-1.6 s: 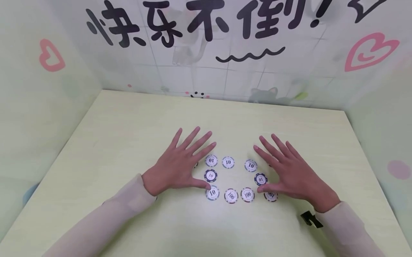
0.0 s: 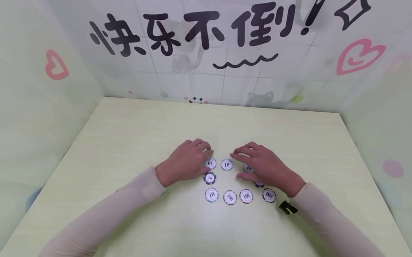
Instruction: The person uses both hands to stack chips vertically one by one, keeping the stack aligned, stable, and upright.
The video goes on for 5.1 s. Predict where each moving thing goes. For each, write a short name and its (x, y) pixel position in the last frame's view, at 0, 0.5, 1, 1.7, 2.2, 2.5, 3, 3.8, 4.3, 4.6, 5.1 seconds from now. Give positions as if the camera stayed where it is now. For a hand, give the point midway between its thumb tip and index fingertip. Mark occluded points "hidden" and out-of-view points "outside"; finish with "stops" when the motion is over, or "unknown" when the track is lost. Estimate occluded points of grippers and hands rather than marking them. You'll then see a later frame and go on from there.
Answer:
light blue 10 poker chip: (227, 165) (227, 165) (227, 165) (226, 165) (227, 166) (228, 167) (221, 171) (212, 177) stops
left hand: (205, 160) (207, 168) (206, 179) (202, 178) stops
right hand: (229, 166) (225, 172) (220, 179) (221, 167) (222, 167) (223, 167) (216, 172) (207, 176) stops

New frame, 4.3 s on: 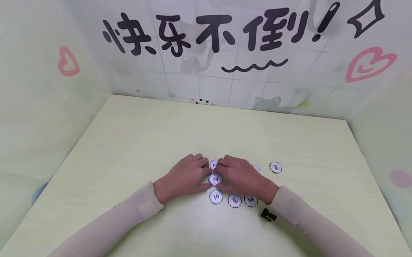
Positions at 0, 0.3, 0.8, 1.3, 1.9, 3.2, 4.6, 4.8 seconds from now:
light blue 10 poker chip: (214, 165) (214, 165) (214, 165) (214, 165) (214, 166) (215, 165) (226, 165) (227, 166)
right hand: (210, 178) (210, 179) (209, 179) (212, 171) (209, 166) (210, 166) (222, 166) (223, 166)

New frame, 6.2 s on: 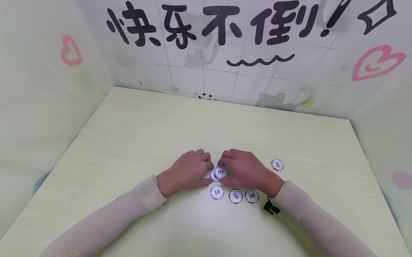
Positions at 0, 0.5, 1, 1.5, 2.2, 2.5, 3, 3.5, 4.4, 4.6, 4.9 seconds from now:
light blue 10 poker chip: (217, 192) (217, 192) (217, 192) (217, 192) (217, 192) (217, 192) (217, 194) (218, 196) (223, 189) (223, 185) (221, 180)
right hand: (215, 173) (211, 175) (210, 174) (213, 174) (216, 189) (216, 192) (213, 194) (215, 194) (221, 188) (222, 185) (219, 180)

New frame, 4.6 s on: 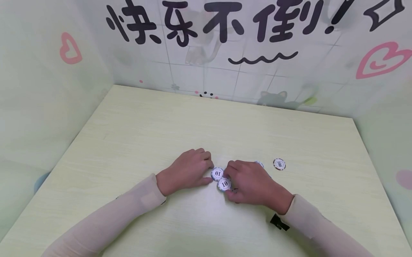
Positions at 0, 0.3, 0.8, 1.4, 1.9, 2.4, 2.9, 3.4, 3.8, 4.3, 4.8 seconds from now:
light blue 10 poker chip: (224, 184) (222, 180) (220, 173) stops
right hand: (223, 184) (220, 179) (218, 172) (215, 172) (215, 173) (224, 168) (249, 168) (253, 172) (251, 173) (252, 173) (252, 168)

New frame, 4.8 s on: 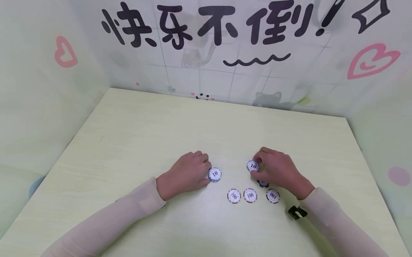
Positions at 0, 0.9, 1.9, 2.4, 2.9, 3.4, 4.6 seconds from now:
light blue 10 poker chip: (253, 166) (243, 160) (221, 169) (217, 171) stops
right hand: (249, 168) (239, 162) (217, 170) (213, 171) (211, 173) (211, 173) (251, 173)

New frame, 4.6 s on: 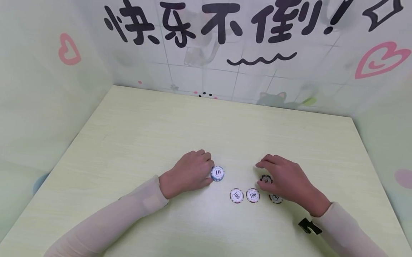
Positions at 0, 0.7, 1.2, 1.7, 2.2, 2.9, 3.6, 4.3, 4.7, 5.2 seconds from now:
dark blue 10 poker chip: (267, 181) (266, 182) (265, 182) (262, 178) (257, 173) (244, 170) (227, 171) (218, 173) stops
right hand: (253, 174) (259, 183) (261, 184) (259, 178) (253, 173) (240, 171) (223, 172) (214, 173) stops

